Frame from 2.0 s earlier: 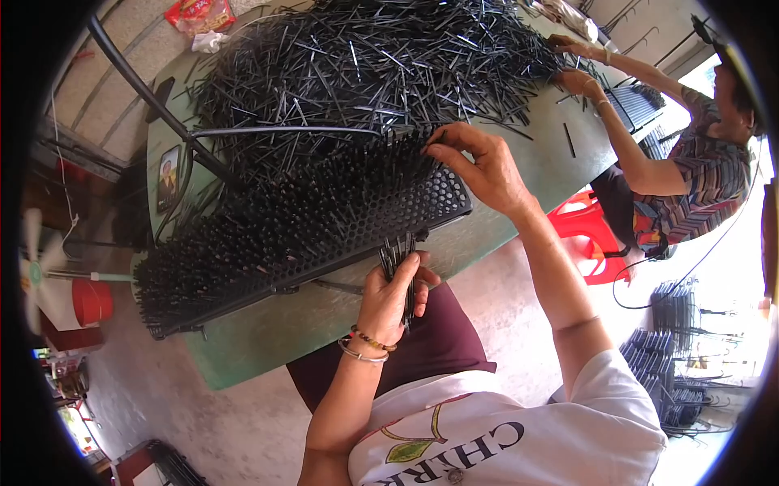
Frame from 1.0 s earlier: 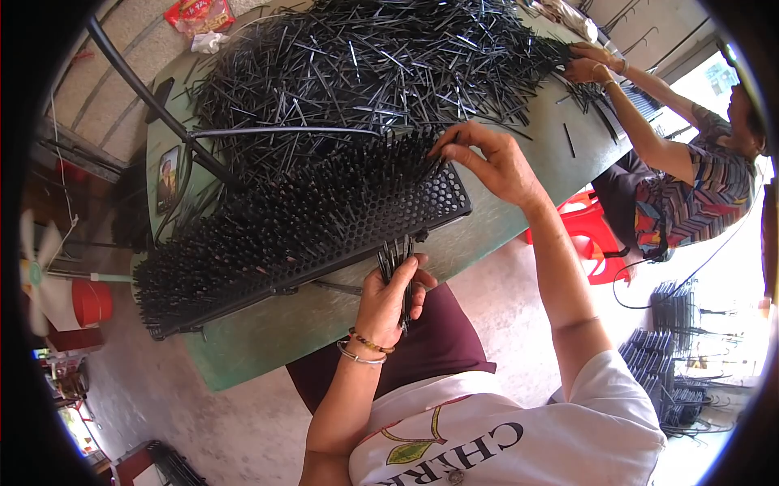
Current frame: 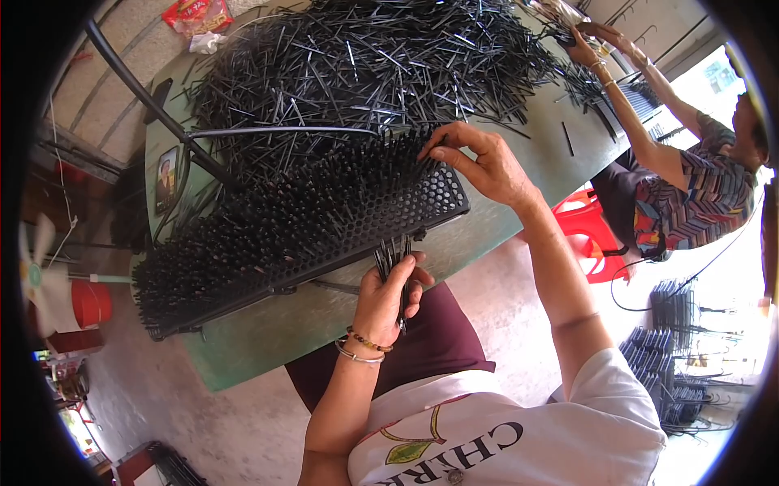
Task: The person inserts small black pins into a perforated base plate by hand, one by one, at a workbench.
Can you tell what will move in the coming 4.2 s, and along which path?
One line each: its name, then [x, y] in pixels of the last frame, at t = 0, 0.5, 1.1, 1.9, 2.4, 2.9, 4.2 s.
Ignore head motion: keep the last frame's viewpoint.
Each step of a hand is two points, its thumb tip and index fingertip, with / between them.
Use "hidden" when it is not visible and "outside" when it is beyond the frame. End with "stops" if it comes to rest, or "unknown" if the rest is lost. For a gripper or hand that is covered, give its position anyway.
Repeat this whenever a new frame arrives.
left hand: [410, 258]/[423, 262] [415, 260]/[426, 257] [415, 254]/[426, 250] [395, 262]/[407, 252] [394, 262]/[407, 255] [395, 265]/[406, 255] [402, 258]/[412, 251]
right hand: [437, 152]/[431, 149] [421, 170]/[413, 155] [426, 164]/[422, 140] [410, 209]/[406, 201] [380, 175]/[374, 158] [376, 193]/[363, 173] [399, 165]/[401, 137]

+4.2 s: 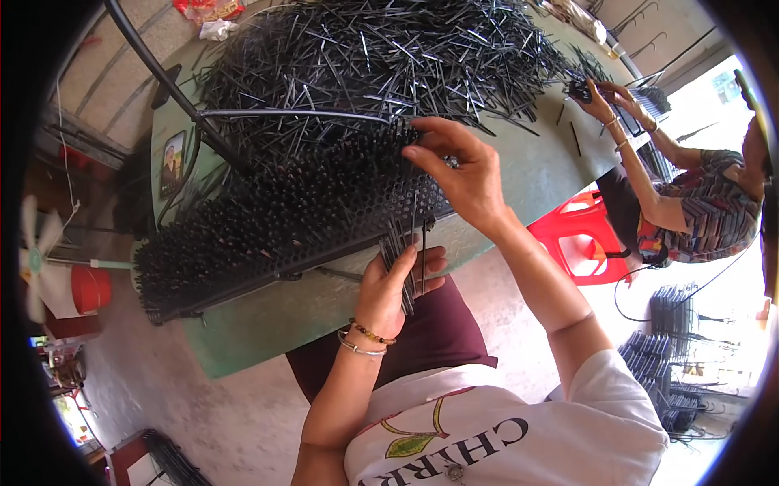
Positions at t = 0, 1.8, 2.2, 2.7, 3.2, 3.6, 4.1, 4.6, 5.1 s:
left hand: [410, 246]/[420, 240] [426, 253]/[438, 249] [420, 247]/[430, 240] [416, 246]/[428, 241] [422, 245]/[441, 239] [425, 240]/[439, 234] [415, 246]/[427, 237] stops
right hand: [412, 153]/[415, 125] [435, 185]/[428, 184] [420, 152]/[417, 140] [415, 171]/[408, 155] [419, 223]/[421, 216] [454, 147]/[450, 135] [450, 149]/[449, 133] [455, 161]/[453, 140] [422, 164]/[423, 145]

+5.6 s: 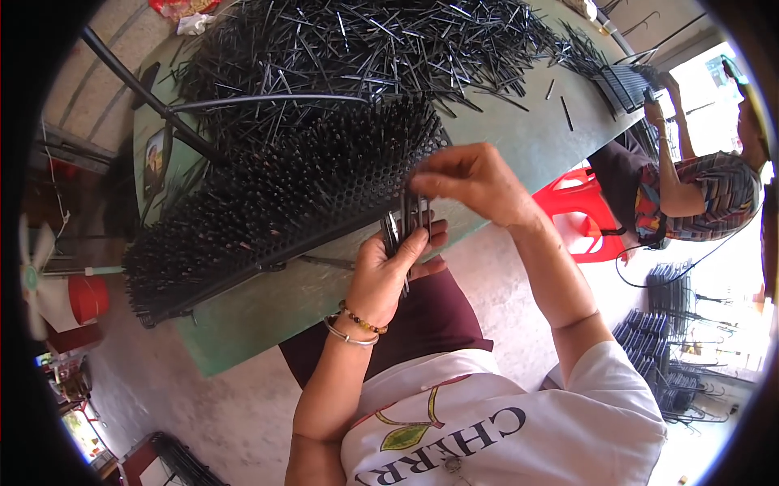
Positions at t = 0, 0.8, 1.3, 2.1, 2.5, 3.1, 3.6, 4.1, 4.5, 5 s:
bundle of black pins: [397, 247] [399, 250] [400, 250] [416, 242] [412, 242] [409, 247] [405, 245] [406, 248] [411, 243] [424, 247]
left hand: [421, 230]/[430, 219] [413, 236]/[426, 221] [416, 235]/[428, 227] [433, 229]/[448, 218] [421, 216]/[436, 212] [419, 225]/[436, 218] [412, 220]/[431, 211] [418, 224]/[435, 216] [424, 222]/[443, 214] [441, 228]/[455, 219]
right hand: [422, 178]/[418, 173] [422, 137]/[420, 118] [423, 136]/[422, 120] [446, 171]/[437, 170] [444, 111]/[440, 100] [432, 130]/[426, 114] [437, 121]/[437, 108] [434, 122]/[436, 114] [437, 139]/[441, 128] [439, 202]/[437, 204]

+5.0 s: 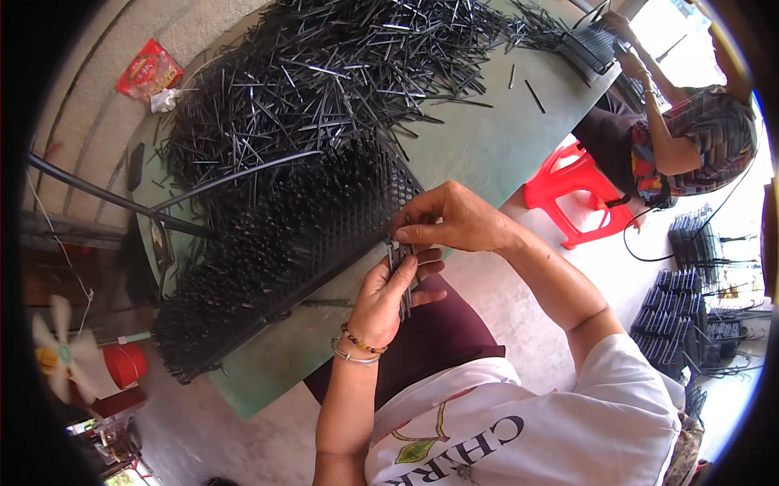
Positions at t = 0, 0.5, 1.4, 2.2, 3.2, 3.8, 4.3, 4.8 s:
bundle of black pins: [400, 277] [389, 280] [391, 288] [394, 287] [396, 294] [394, 242] [401, 157] [402, 154]
left hand: [411, 257]/[428, 243] [398, 251]/[417, 243] [401, 264]/[420, 258] [404, 264]/[424, 259] [397, 288]/[406, 264] [397, 292]/[365, 252] [341, 318]/[342, 301] [337, 308]/[333, 301]
right hand: [402, 234]/[405, 233] [414, 121]/[414, 123] [394, 155]/[393, 144] [397, 148]/[396, 135] [389, 168]/[383, 146] [405, 213]/[400, 207] [407, 138]/[404, 130] [408, 138]/[402, 131]

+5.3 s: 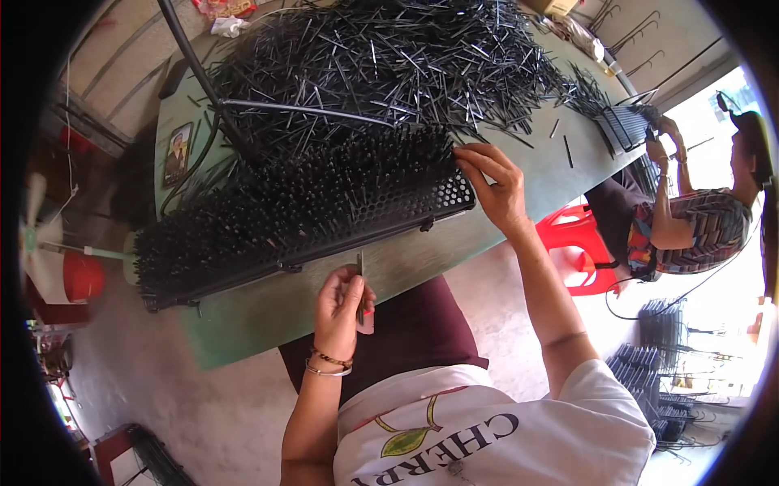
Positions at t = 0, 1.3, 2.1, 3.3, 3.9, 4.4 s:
few loose black pins: [360, 282] [395, 265] [393, 263] [389, 258] stops
left hand: [358, 280]/[364, 274] [396, 277]/[399, 264] [388, 283]/[396, 276] [387, 272]/[395, 268] stops
right hand: [462, 165]/[460, 151] [404, 237]/[401, 243] [396, 186]/[392, 169] [394, 188]/[391, 156] [397, 184]/[400, 148] [405, 174]/[405, 146]

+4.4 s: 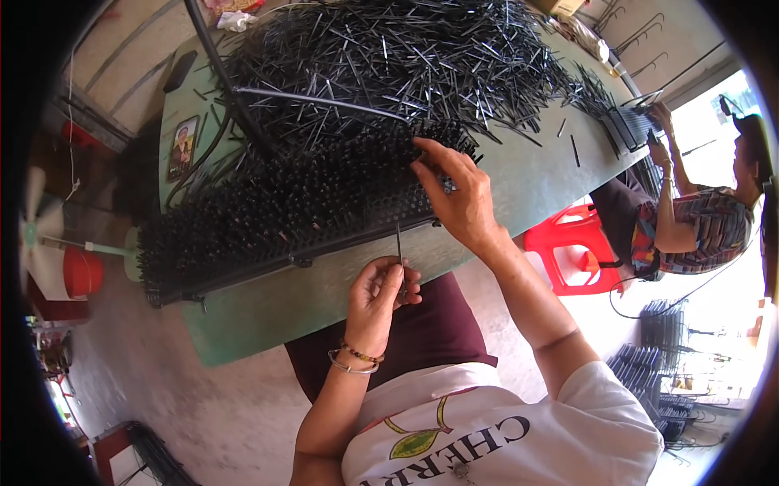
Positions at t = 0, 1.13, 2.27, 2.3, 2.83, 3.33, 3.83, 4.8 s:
handful of black pins: hidden hidden hidden hidden hidden hidden [237, 92] [286, 75]
left hand: [398, 268]/[406, 265] [375, 266]/[376, 247] [257, 109]/[226, 121] [260, 108]/[228, 119] [266, 97]/[253, 112] [284, 98]/[281, 103] [248, 73]/[250, 79] [299, 91]/[288, 93]
right hand: [421, 169]/[422, 141] [420, 171]/[421, 150] [518, 171]/[519, 164] [518, 171]/[519, 165] stops

